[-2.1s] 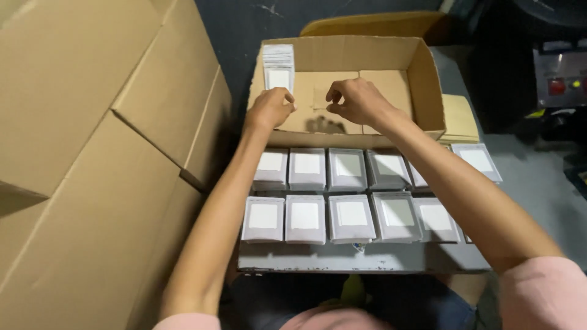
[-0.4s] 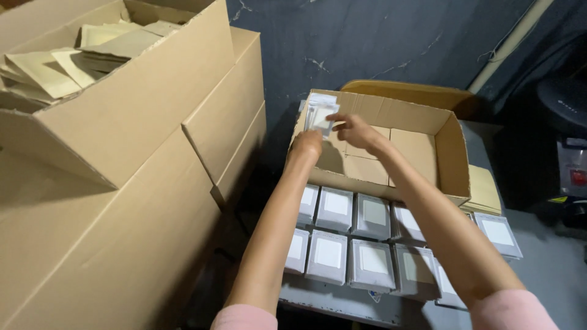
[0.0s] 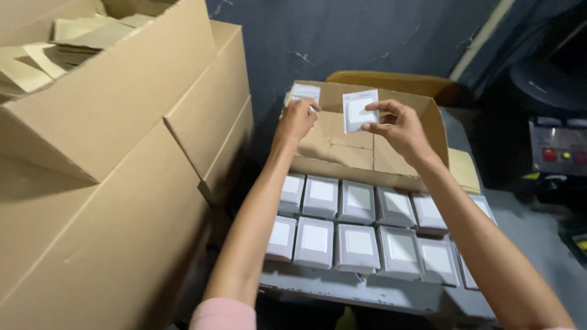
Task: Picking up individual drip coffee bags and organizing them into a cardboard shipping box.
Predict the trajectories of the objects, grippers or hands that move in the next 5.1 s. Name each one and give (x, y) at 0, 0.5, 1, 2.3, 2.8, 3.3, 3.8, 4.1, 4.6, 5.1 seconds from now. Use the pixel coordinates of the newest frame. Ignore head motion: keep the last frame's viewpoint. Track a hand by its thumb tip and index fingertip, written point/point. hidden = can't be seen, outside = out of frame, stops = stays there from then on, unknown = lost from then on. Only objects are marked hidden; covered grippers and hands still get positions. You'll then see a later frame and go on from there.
white drip coffee bag: (360, 111) (377, 167) (377, 248) (367, 231) (365, 239) (357, 240) (365, 234) (364, 235) (351, 214) (345, 212)
left hand: (312, 111)/(318, 109) (373, 154)/(366, 159) (364, 226)/(370, 240) (362, 221)/(345, 198) (360, 220)/(352, 224) (345, 217)/(347, 222) (349, 214)/(339, 201) (351, 221)/(343, 206) (340, 217)/(325, 202) (341, 220)/(314, 193)
right hand: (364, 130)/(368, 107) (379, 191)/(384, 162) (389, 220)/(381, 235) (398, 215)/(394, 197) (373, 217)/(385, 198) (367, 226)/(378, 201) (364, 230)/(377, 196) (356, 234)/(369, 196) (353, 230)/(367, 198) (357, 223)/(365, 200)

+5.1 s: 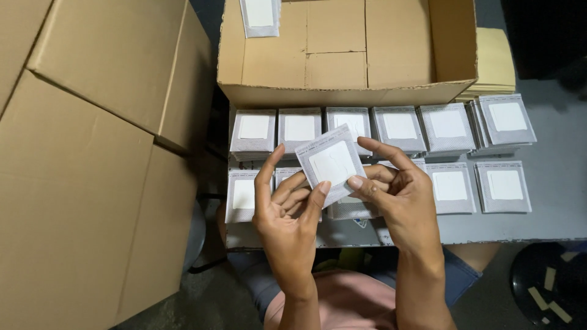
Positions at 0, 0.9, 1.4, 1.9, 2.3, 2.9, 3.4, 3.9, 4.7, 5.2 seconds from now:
white drip coffee bag: (332, 166) (326, 168) (341, 173) (364, 162) (470, 141) (457, 185) (452, 186) (448, 189) stops
left hand: (326, 185)/(281, 151) (323, 185)/(275, 153) (331, 185)/(281, 151) (363, 204)/(326, 154) (369, 198)/(369, 192) (389, 200)/(377, 168) (390, 201)/(378, 169) (391, 202)/(381, 170) (382, 196)/(364, 159) (312, 117)/(307, 93)
right hand: (350, 182)/(359, 141) (364, 177)/(367, 142) (353, 186)/(365, 141) (379, 172)/(404, 134) (491, 155)/(516, 131) (488, 186)/(492, 166) (478, 190)/(491, 170) (476, 193)/(492, 172) (467, 169)/(469, 184) (391, 79)/(403, 76)

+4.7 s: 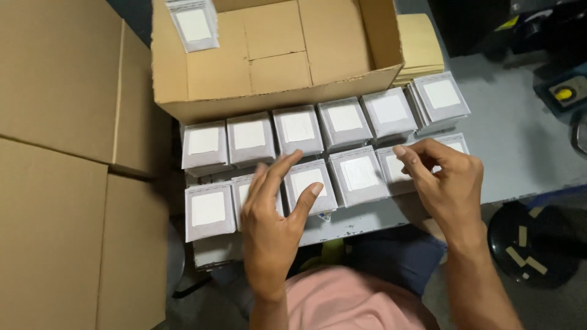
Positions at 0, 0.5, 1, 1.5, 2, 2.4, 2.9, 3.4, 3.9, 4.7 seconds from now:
white drip coffee bag: (194, 26) (194, 26) (194, 26) (190, 33) (185, 28) (190, 14) (275, 129) (290, 168) (295, 183) (298, 197)
left hand: (318, 188)/(297, 156) (236, 123)/(231, 100) (198, 68)/(203, 58) (197, 71)/(199, 75) (200, 65)/(207, 72) (156, 47)/(132, 52) (257, 153)/(242, 138) (271, 189)/(257, 169) (282, 200)/(266, 179) (280, 208)/(271, 192)
right hand: (398, 149)/(404, 163) (309, 76)/(322, 71) (229, 40)/(222, 23) (198, 34)/(202, 33) (192, 31)/(199, 29) (204, 14)/(209, 22) (272, 170)/(272, 122) (300, 192)/(306, 163) (308, 197)/(310, 175) (306, 215)/(314, 200)

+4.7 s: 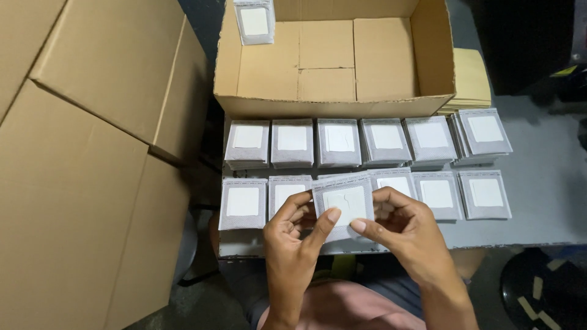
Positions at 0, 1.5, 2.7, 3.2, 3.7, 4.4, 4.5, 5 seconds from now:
white drip coffee bag: (345, 205) (353, 227) (337, 222) (341, 206) (351, 212) (463, 184) (467, 184) (444, 192)
left hand: (335, 212)/(322, 196) (341, 218)/(318, 186) (328, 222)/(306, 187) (331, 217)/(301, 184) (340, 221)/(313, 195) (350, 222)/(340, 210) (349, 218)/(342, 210) (358, 222)/(353, 214)
right hand: (354, 224)/(362, 211) (352, 225)/(356, 189) (365, 227)/(369, 185) (364, 221)/(379, 186) (372, 220)/(382, 191) (483, 197)/(499, 184) (485, 192)/(497, 183) (460, 198)/(471, 189)

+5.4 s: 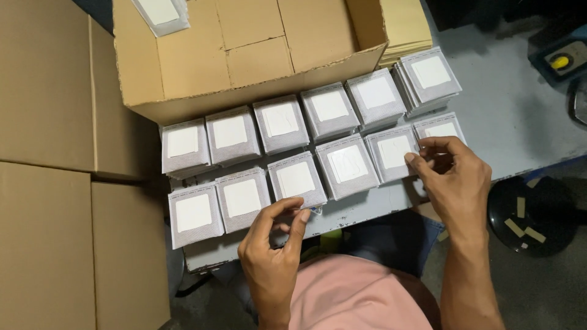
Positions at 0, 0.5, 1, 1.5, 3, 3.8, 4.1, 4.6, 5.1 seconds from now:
white drip coffee bag: (395, 153) (385, 160) stops
white drip coffee bag: (160, 11) (160, 11) (160, 11) (160, 11) (155, 11) (189, 43) (212, 147) (244, 153) (251, 165)
left hand: (305, 213)/(299, 204) (305, 213)/(299, 204) (302, 212)/(296, 202) (270, 220)/(261, 208) (155, 74)/(158, 64) (99, 61)/(119, 49) (162, 140)/(184, 140) (236, 181)/(226, 165) (231, 188)/(232, 193)
right hand: (410, 159)/(421, 147) (400, 160)/(413, 143) (399, 161)/(412, 143) (378, 144)/(383, 138) (170, 12)/(175, 3) (218, 30)/(233, 32) (255, 149)/(251, 129) (267, 173)/(275, 125) (278, 180)/(281, 149)

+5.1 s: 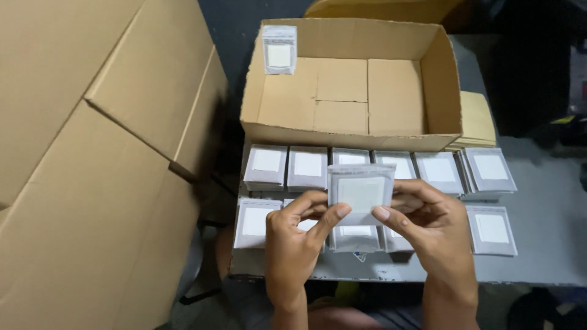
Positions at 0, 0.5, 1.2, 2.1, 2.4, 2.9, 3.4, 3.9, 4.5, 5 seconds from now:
white drip coffee bag: (360, 193) (361, 221) (360, 227) (361, 226) (360, 228) (365, 232) (356, 209) (347, 199) (366, 196) (377, 198)
left hand: (346, 206)/(336, 211) (353, 211)/(343, 220) (339, 208)/(349, 218) (344, 219)/(312, 170) (346, 220)/(306, 165) (348, 212)/(352, 209) (351, 223)/(329, 179) (342, 217)/(303, 168) (354, 219)/(307, 171) (357, 219)/(327, 180)
right hand: (374, 213)/(380, 189) (372, 212)/(379, 217) (381, 206)/(368, 210) (371, 227)/(366, 221) (373, 216)/(369, 212) (369, 209)/(373, 184) (376, 203)/(390, 181) (369, 212)/(382, 178) (375, 211)/(386, 190) (381, 213)/(395, 187)

